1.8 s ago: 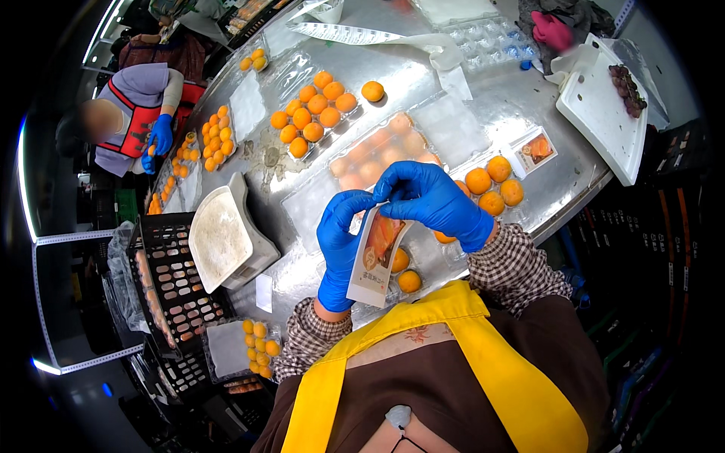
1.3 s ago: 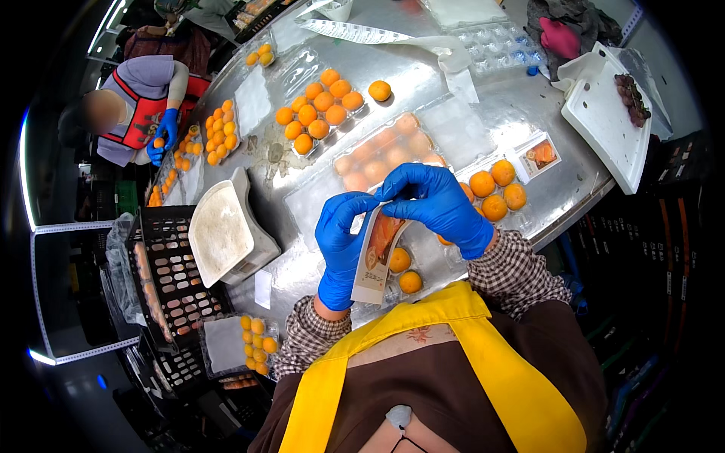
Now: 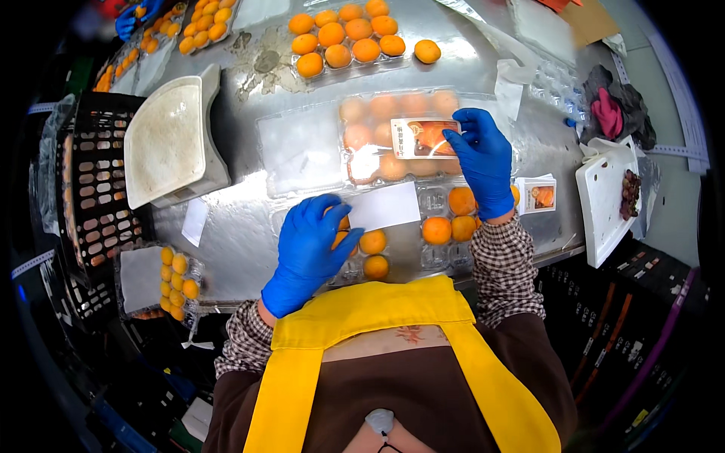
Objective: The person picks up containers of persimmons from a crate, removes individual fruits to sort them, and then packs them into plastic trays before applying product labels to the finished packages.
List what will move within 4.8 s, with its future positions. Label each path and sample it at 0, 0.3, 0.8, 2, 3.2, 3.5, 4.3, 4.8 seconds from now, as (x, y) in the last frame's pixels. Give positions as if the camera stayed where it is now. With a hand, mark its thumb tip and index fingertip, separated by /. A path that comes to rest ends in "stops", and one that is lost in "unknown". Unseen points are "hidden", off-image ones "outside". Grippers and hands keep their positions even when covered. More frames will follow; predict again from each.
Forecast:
printed persimmon picture label: (426, 138) (403, 128) (397, 124) (414, 126) (400, 125) (400, 126) (410, 128) (410, 128)
left hand: (356, 233)/(349, 207) (426, 218)/(414, 158) (436, 207)/(417, 141) (347, 166)/(334, 138) (440, 209)/(417, 139) (438, 206)/(415, 136) (430, 203)/(415, 136) (429, 178)/(425, 117)
right hand: (449, 132)/(459, 116) (429, 130)/(436, 113) (426, 127)/(433, 111) (441, 126)/(444, 122) (429, 130)/(432, 128) (428, 131)/(431, 128) (468, 132)/(481, 122) (548, 184)/(552, 181)

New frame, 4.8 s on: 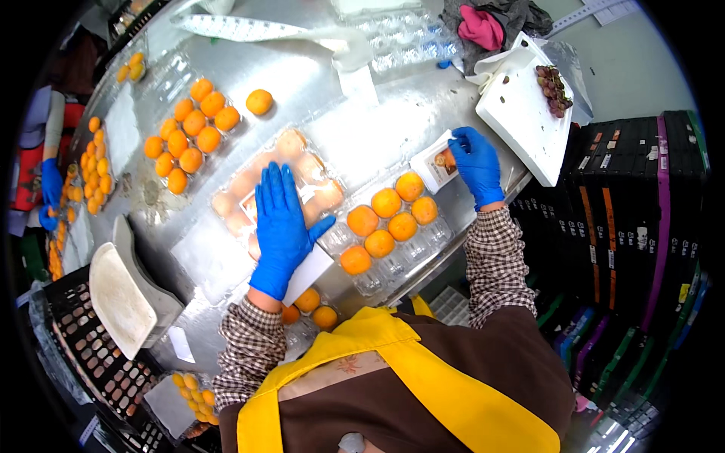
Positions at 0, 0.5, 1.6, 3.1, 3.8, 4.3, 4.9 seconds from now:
long strip of white stickers: (272, 31) (255, 29) (254, 65) (206, 59) (235, 51) stops
left hand: (326, 215)/(287, 168) (279, 192)/(233, 157) (259, 93)/(252, 88) (268, 60)/(266, 37) (264, 255)/(240, 230) (323, 262)/(307, 228) (340, 255)/(322, 214)
right hand: (452, 140)/(456, 134) (329, 44)/(346, 17) (322, 101)/(313, 65) (436, 62)/(453, 47) (336, 191)/(334, 181) (332, 189)/(332, 179) (333, 191)/(332, 161)

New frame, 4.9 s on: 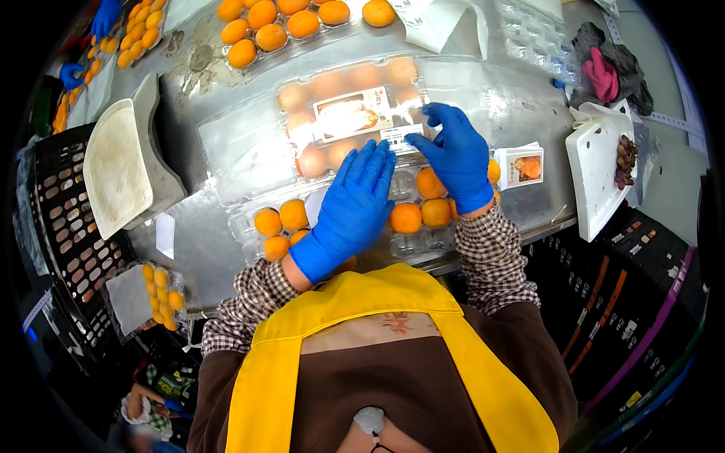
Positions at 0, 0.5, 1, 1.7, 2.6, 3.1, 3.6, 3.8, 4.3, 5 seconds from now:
printed persimmon picture label: (352, 114) (352, 114) (328, 110) (223, 228) hidden hidden hidden hidden hidden hidden
closed clamshell of persimmons: (352, 117) (352, 117) (349, 107) (268, 165) (72, 83) (61, 97) (63, 88) stops
small white weight sticker: (401, 138) (406, 128) (397, 124) (334, 209) hidden hidden hidden hidden hidden hidden
open clear tray of persimmons: (281, 17) (281, 17) (281, 17) (281, 17) (281, 17) (287, 18) (292, 22) (288, 23) (295, 33) (112, 165)
orange persimmon: (230, 8) (230, 8) (230, 8) (230, 8) (230, 8) (233, 14) (239, 14) (234, 15) (227, 23) (88, 151)
orange persimmon: (333, 12) (333, 12) (333, 12) (333, 12) (333, 12) (344, 23) (352, 33) (347, 34) (376, 53) (151, 163)
left hand: (388, 204)/(395, 155) (406, 208)/(432, 174) (256, 105)/(279, 102) (202, 228)/(220, 182) (40, 132)/(51, 113) unknown
right hand: (414, 137)/(430, 108) (419, 124)/(425, 101) (407, 105)/(406, 92) (338, 178)/(312, 124) (462, 121)/(447, 107) outside outside outside outside (170, 32)/(174, 54)

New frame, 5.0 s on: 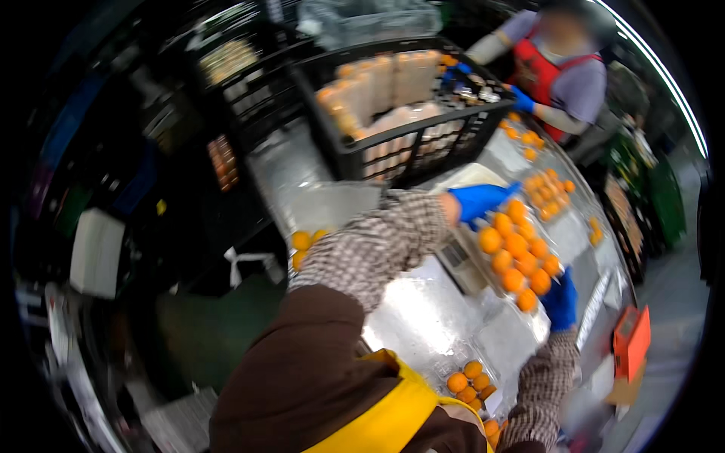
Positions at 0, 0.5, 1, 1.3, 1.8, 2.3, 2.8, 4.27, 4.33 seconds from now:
open clear tray of persimmons: (519, 255) (487, 231) stops
orange persimmon: (517, 211) (480, 193) (478, 194) (483, 192) (483, 192) (481, 193) stops
orange persimmon: (527, 300) (495, 275) stops
left hand: (517, 188)/(508, 203) (484, 176)/(466, 191) (481, 189)/(480, 167) (489, 198)/(488, 172) (491, 198)/(491, 170) (474, 202)/(483, 182) (466, 200)/(486, 193) (468, 201)/(489, 184) (468, 201)/(489, 185)
right hand: (566, 265)/(546, 259) (539, 241)/(522, 248) (552, 301)/(550, 293) (538, 339)/(533, 332) (530, 330)/(527, 322) (525, 264)/(532, 255) (515, 229)/(520, 220) (526, 265)/(534, 254) (522, 259)/(532, 246)

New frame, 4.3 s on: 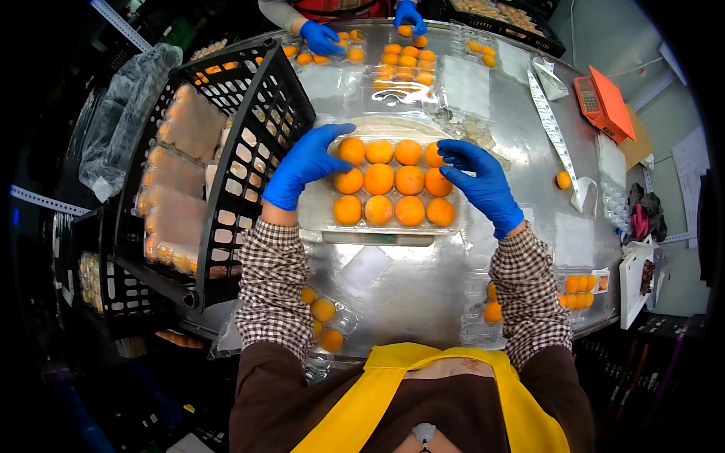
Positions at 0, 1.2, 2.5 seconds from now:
orange persimmon: (351, 151) (313, 100) (353, 119)
orange persimmon: (439, 212) (385, 154) (506, 226)
left hand: (350, 164)/(355, 128) (319, 111)/(295, 75) (353, 112)/(333, 107)
right hand: (449, 169)/(447, 146) (395, 170)/(396, 134) (508, 239)/(506, 210)

